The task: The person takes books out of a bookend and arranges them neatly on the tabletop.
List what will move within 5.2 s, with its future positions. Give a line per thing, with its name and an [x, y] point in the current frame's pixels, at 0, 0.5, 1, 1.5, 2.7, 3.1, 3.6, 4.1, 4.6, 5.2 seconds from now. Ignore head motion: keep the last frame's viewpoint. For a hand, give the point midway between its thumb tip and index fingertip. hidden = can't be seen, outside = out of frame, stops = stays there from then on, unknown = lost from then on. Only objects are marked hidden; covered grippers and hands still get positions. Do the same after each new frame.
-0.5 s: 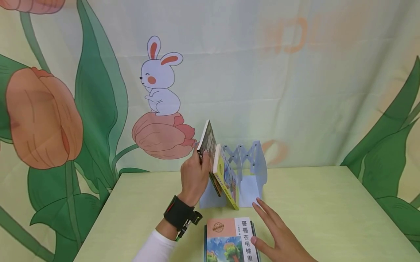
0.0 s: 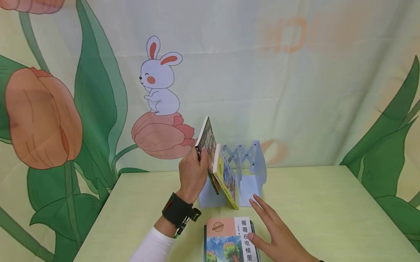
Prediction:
dark Sherlock Holmes book: [207, 149] [206, 147] [203, 143] [200, 141] [204, 146] [207, 156] [212, 168] [219, 181] [226, 195] [228, 205]
left hand: [200, 150] [197, 148] [194, 145] [190, 142] [184, 145] [187, 152] [192, 159] [197, 167] [202, 176] [204, 181]
right hand: [240, 206] [240, 206] [240, 206] [239, 205] [240, 201] [242, 198] [243, 194] [243, 189] [242, 187] [245, 183]

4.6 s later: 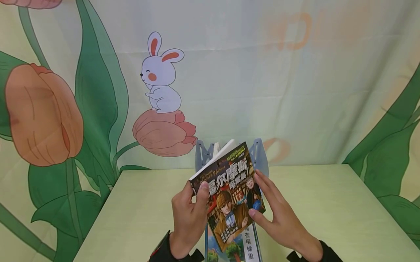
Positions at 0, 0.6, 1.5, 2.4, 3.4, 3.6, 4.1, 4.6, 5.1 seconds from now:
dark Sherlock Holmes book: [228, 194] [229, 204] [231, 210] [231, 211] [230, 211] [230, 211] [232, 212] [231, 217] [231, 224]
left hand: [203, 174] [206, 180] [204, 181] [202, 179] [201, 183] [202, 189] [204, 200] [200, 200] [200, 205]
right hand: [244, 186] [246, 182] [245, 184] [244, 186] [248, 187] [250, 188] [251, 189] [248, 194] [246, 200]

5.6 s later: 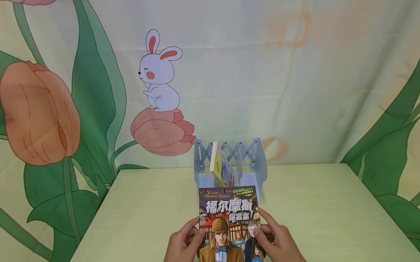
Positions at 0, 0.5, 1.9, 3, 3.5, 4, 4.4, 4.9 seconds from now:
dark Sherlock Holmes book: [230, 230] [230, 233] [230, 242] stops
left hand: [200, 211] [200, 215] [202, 226] [204, 231] [203, 231] [200, 225] [200, 219] [201, 211]
right hand: [244, 207] [244, 211] [243, 222] [243, 226] [244, 227] [245, 216] [246, 211] [247, 205]

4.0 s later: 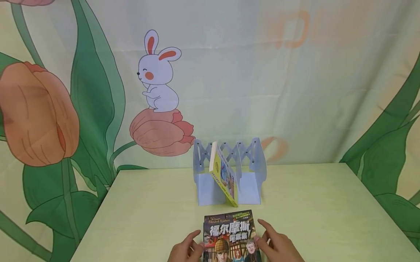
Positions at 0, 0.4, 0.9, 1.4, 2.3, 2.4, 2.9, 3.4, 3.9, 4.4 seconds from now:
left hand: [200, 225] [200, 219] [200, 211] [204, 202] [207, 183] [207, 181] [208, 174] [209, 170] [209, 165] [212, 163]
right hand: [245, 216] [245, 211] [246, 205] [246, 203] unknown

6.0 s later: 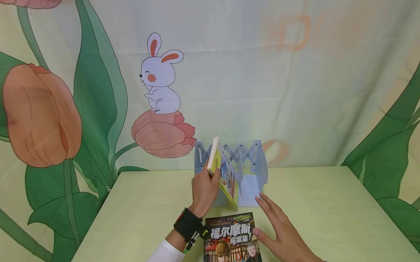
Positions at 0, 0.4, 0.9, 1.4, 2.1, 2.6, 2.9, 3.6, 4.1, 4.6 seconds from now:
yellow and white book: [224, 173] [223, 172] [223, 167] [222, 163] [220, 166] [221, 170] [221, 173] [221, 182] [223, 191] [226, 199]
left hand: [211, 158] [210, 157] [209, 154] [208, 151] [204, 155] [204, 158] [205, 160] [204, 164] [204, 167] [204, 168]

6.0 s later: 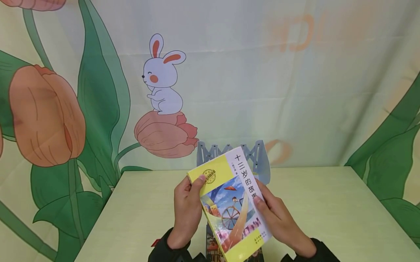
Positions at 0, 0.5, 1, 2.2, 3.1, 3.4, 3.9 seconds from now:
yellow and white book: [230, 206] [229, 206] [229, 206] [233, 206] [236, 215] [236, 217] [236, 224]
left hand: [202, 168] [202, 168] [203, 173] [204, 187] [204, 191] [204, 193] [205, 199]
right hand: [244, 182] [243, 185] [247, 185] [248, 191] [248, 194] [248, 196] [249, 202]

